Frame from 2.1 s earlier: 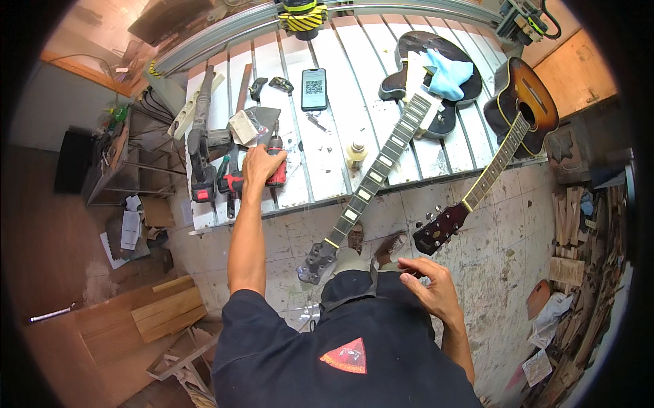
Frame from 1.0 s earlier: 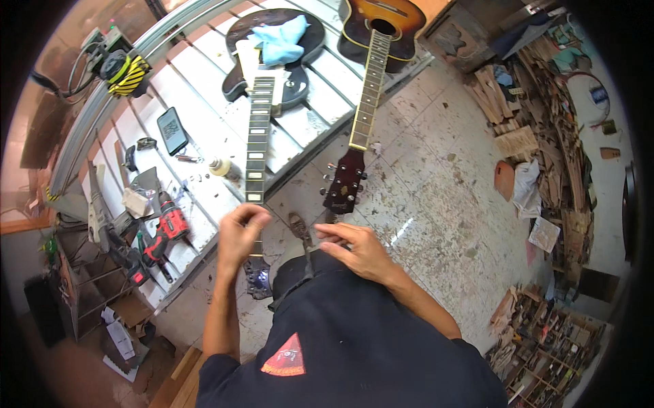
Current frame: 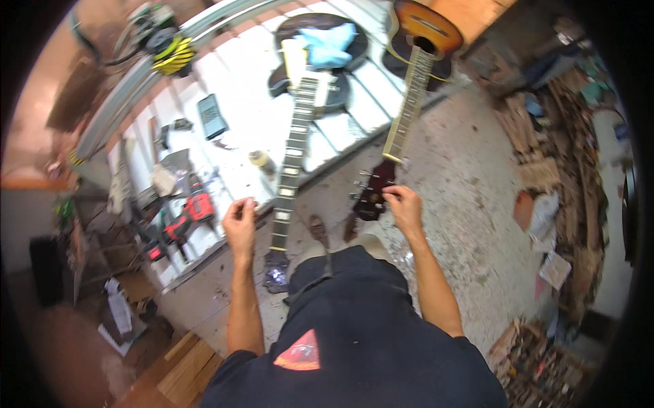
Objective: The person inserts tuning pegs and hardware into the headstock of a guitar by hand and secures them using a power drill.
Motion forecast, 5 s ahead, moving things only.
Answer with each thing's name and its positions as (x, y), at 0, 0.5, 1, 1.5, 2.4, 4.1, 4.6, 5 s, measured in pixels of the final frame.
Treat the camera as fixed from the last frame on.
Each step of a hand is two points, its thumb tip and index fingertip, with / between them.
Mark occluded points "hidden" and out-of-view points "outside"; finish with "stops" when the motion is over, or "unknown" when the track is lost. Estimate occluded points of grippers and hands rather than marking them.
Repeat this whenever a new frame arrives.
left hand: (250, 200)/(253, 200) (247, 191)/(243, 183) (258, 188)/(256, 187) (367, 217)/(369, 222) (356, 214)/(356, 204) (257, 192)/(256, 189) (367, 213)/(367, 208) (352, 212)/(345, 202)
right hand: (388, 195)/(387, 190) (397, 192)/(398, 190) (394, 216)/(395, 210) (371, 224)/(374, 216) (384, 199)/(387, 194) (393, 227)/(393, 221) (385, 208)/(383, 204) (392, 185)/(390, 182)

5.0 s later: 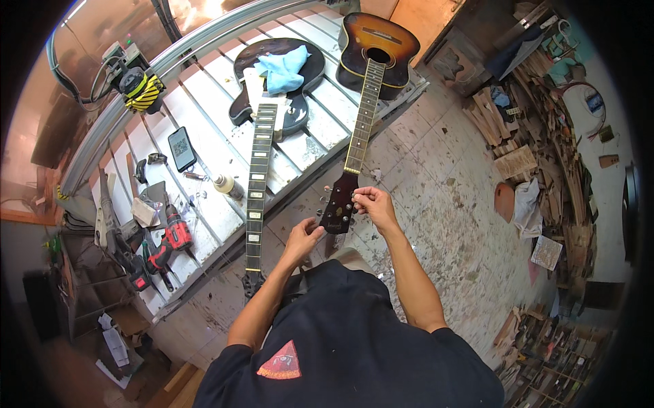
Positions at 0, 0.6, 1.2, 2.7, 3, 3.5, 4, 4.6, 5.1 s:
left hand: (321, 227)/(314, 219) (325, 230)/(321, 220) (252, 211)/(252, 211) (202, 196)/(203, 192) (201, 199)/(199, 197) (215, 223)/(210, 223) (327, 233)/(321, 231) (316, 230)/(310, 225) (323, 232)/(319, 230)
right hand: (356, 196)/(355, 193) (356, 197)/(357, 192) (386, 204)/(388, 201) (394, 219)/(394, 219) (393, 220)/(393, 220) (372, 233)/(371, 230) (332, 236)/(331, 233) (338, 218)/(340, 219) (330, 234)/(328, 222)

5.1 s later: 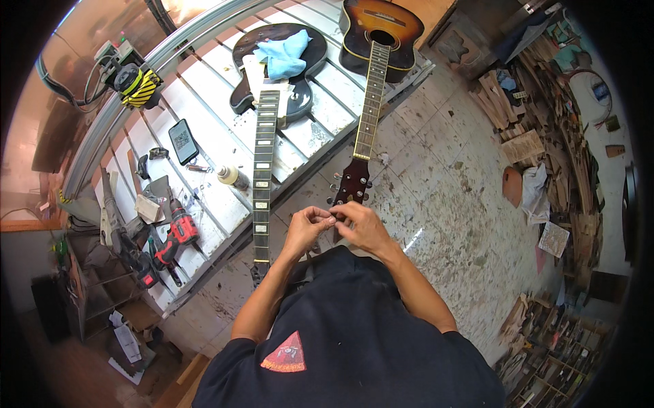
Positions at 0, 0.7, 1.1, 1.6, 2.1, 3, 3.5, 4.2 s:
left hand: (332, 220)/(328, 218) (323, 209)/(321, 204) (328, 207)/(329, 197) (317, 206)/(317, 198) (185, 194)/(195, 197) (203, 195)/(203, 193) (205, 185)/(200, 188) (309, 232)/(311, 226)
right hand: (339, 222)/(336, 211) (347, 213)/(348, 207) (339, 207)/(342, 203) (348, 230)/(352, 227) (385, 236)/(387, 237) (388, 241)/(390, 243) (385, 240)/(387, 242) (341, 233)/(337, 239)

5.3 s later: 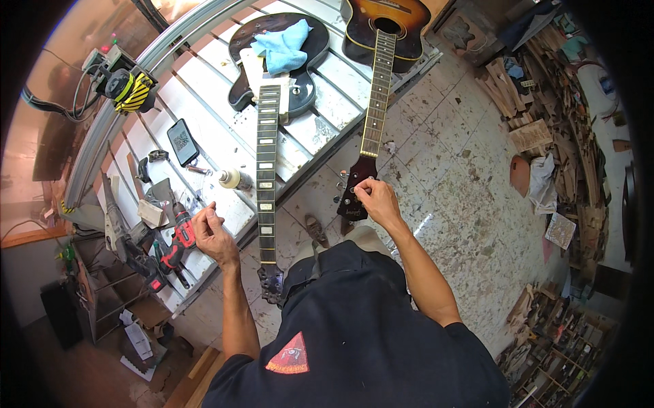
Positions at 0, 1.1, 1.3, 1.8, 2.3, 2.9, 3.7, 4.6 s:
left hand: (209, 211)/(214, 204) (213, 212)/(218, 206) (214, 212)/(219, 205) (208, 209)/(213, 202) (311, 212)/(312, 206) (198, 183)/(202, 180) (230, 161)/(221, 160) (239, 154)/(237, 144)
right hand: (358, 189)/(360, 191) (356, 187)/(358, 190) (356, 185)/(360, 188) (372, 191)/(374, 189) (356, 192)/(353, 184) (390, 199)/(389, 193) (408, 230)/(409, 227) (404, 224)/(404, 221)

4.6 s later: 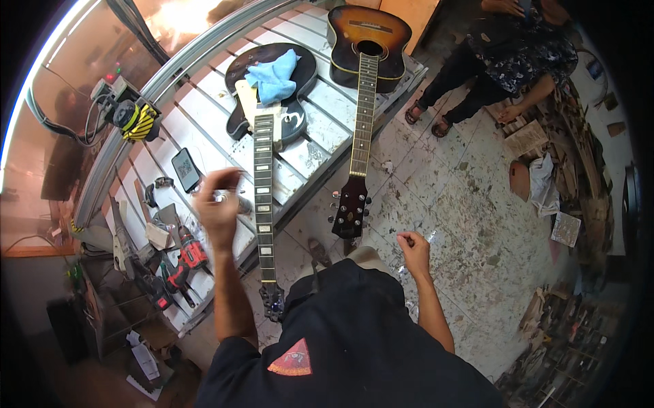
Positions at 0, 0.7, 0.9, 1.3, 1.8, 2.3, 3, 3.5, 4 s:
left hand: (237, 178)/(235, 170) (347, 194)/(345, 189) (346, 191)/(343, 187) (199, 184)/(203, 181) (237, 177)/(230, 171) (192, 180)/(191, 179) (332, 230)/(329, 228) (341, 195)/(342, 187) (341, 195)/(347, 187)
right hand: (400, 238)/(400, 236) (398, 245)/(398, 243) (397, 243)/(397, 241) (402, 249)/(402, 248) (402, 246)/(401, 245) (395, 241)/(394, 239) (341, 233)/(339, 226) (352, 197)/(352, 191) (350, 197)/(349, 192)

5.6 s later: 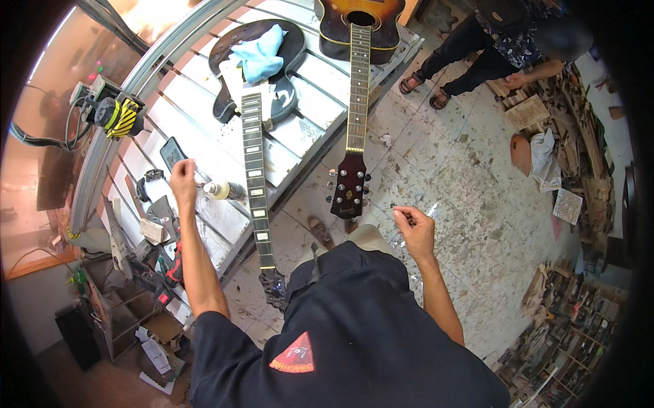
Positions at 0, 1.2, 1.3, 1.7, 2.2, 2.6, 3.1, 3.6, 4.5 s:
red and black cordless drill: (174, 265) (174, 265) (174, 265) (174, 265) (174, 265) (174, 265) (182, 255) (183, 314) (406, 250)
left hand: (192, 164)/(193, 166) (335, 188)/(334, 180) (339, 189)/(338, 179) (343, 188)/(340, 179) (331, 195)/(326, 184) (194, 225)/(180, 229) (191, 229)/(174, 235) (178, 294)/(164, 294) (331, 216)/(338, 213)
right hand: (395, 215)/(395, 211) (347, 190)/(351, 185) (347, 190)/(351, 184) (347, 189)/(350, 185) (357, 190)/(358, 181) (368, 209)/(369, 206) (372, 227)/(373, 225) (391, 248)/(389, 242) (405, 261)/(403, 235)

